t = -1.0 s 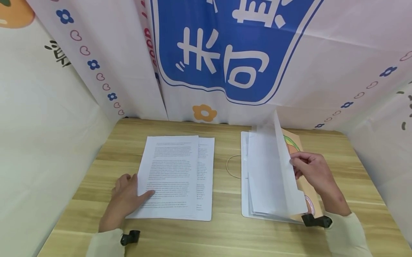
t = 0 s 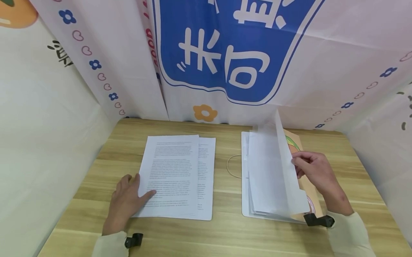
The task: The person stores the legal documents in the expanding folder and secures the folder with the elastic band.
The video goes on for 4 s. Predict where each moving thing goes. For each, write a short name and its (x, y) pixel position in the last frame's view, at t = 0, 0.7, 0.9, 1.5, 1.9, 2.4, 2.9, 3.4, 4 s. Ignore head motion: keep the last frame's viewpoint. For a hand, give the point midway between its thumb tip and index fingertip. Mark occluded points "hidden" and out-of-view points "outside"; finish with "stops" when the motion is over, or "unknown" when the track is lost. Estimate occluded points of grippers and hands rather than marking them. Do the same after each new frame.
printed white document: (168, 176) (168, 174) (169, 175) (166, 176) (165, 176) (165, 173) (168, 165) (173, 161) (199, 163)
left hand: (141, 182) (142, 184) (141, 183) (129, 180) (126, 179) (128, 177) (131, 171) (136, 168) (162, 167)

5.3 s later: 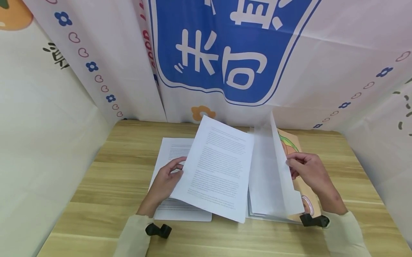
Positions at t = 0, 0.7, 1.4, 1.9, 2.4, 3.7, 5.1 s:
printed white document: (217, 168) (225, 162) (232, 158) (236, 161) (246, 164) (264, 170) (266, 174)
left hand: (180, 164) (188, 157) (196, 156) (200, 161) (210, 164) (235, 173) (245, 177)

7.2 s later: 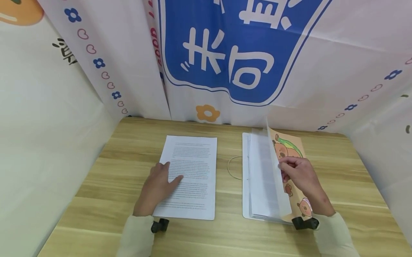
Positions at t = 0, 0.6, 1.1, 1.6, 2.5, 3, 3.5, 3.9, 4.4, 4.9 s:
printed white document: (184, 176) (184, 176) (184, 176) (184, 176) (185, 176) (185, 177) (189, 174) (198, 166) (210, 166) (225, 168)
left hand: (170, 170) (161, 176) (161, 178) (161, 179) (158, 171) (150, 169) (155, 164) (163, 163) (174, 162) (189, 161)

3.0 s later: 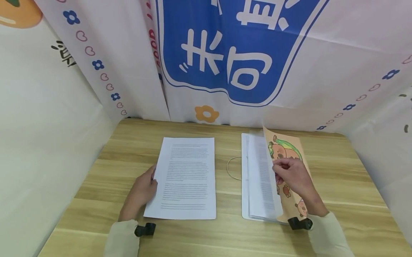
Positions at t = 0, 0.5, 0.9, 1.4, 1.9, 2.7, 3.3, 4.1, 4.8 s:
printed white document: (184, 178) (188, 175) (197, 167) (209, 166) (224, 169) (236, 164) (246, 166) (253, 169) (254, 173)
left hand: (149, 171) (155, 166) (162, 164) (174, 163) (188, 162) (202, 158) (214, 162) (223, 163) (228, 165)

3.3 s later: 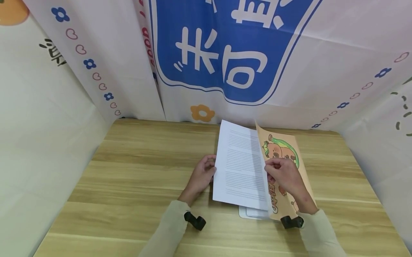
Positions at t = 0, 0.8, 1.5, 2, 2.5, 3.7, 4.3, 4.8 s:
printed white document: (242, 165) (249, 168) (251, 172) (254, 173) (254, 175) (250, 178) hidden hidden
capybara expanding folder: (277, 176) (277, 175) (275, 174) (274, 174) (273, 174) (271, 174) stops
left hand: (211, 162) (220, 163) (225, 164) (232, 166) (236, 167) (235, 170) (232, 171) (221, 168)
right hand: (259, 167) (258, 166) (256, 167) (254, 166) (253, 166) (248, 168) (246, 170) (253, 167)

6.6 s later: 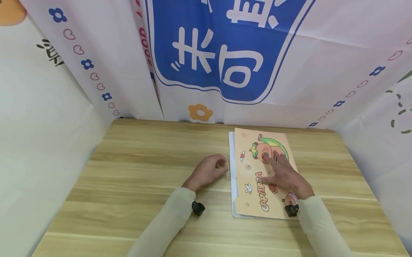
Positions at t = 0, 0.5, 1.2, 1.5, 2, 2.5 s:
thin elastic band loop: (227, 166) (238, 166) (246, 165) (248, 165) stops
left hand: (222, 165) (233, 166) (240, 168) (242, 166) stops

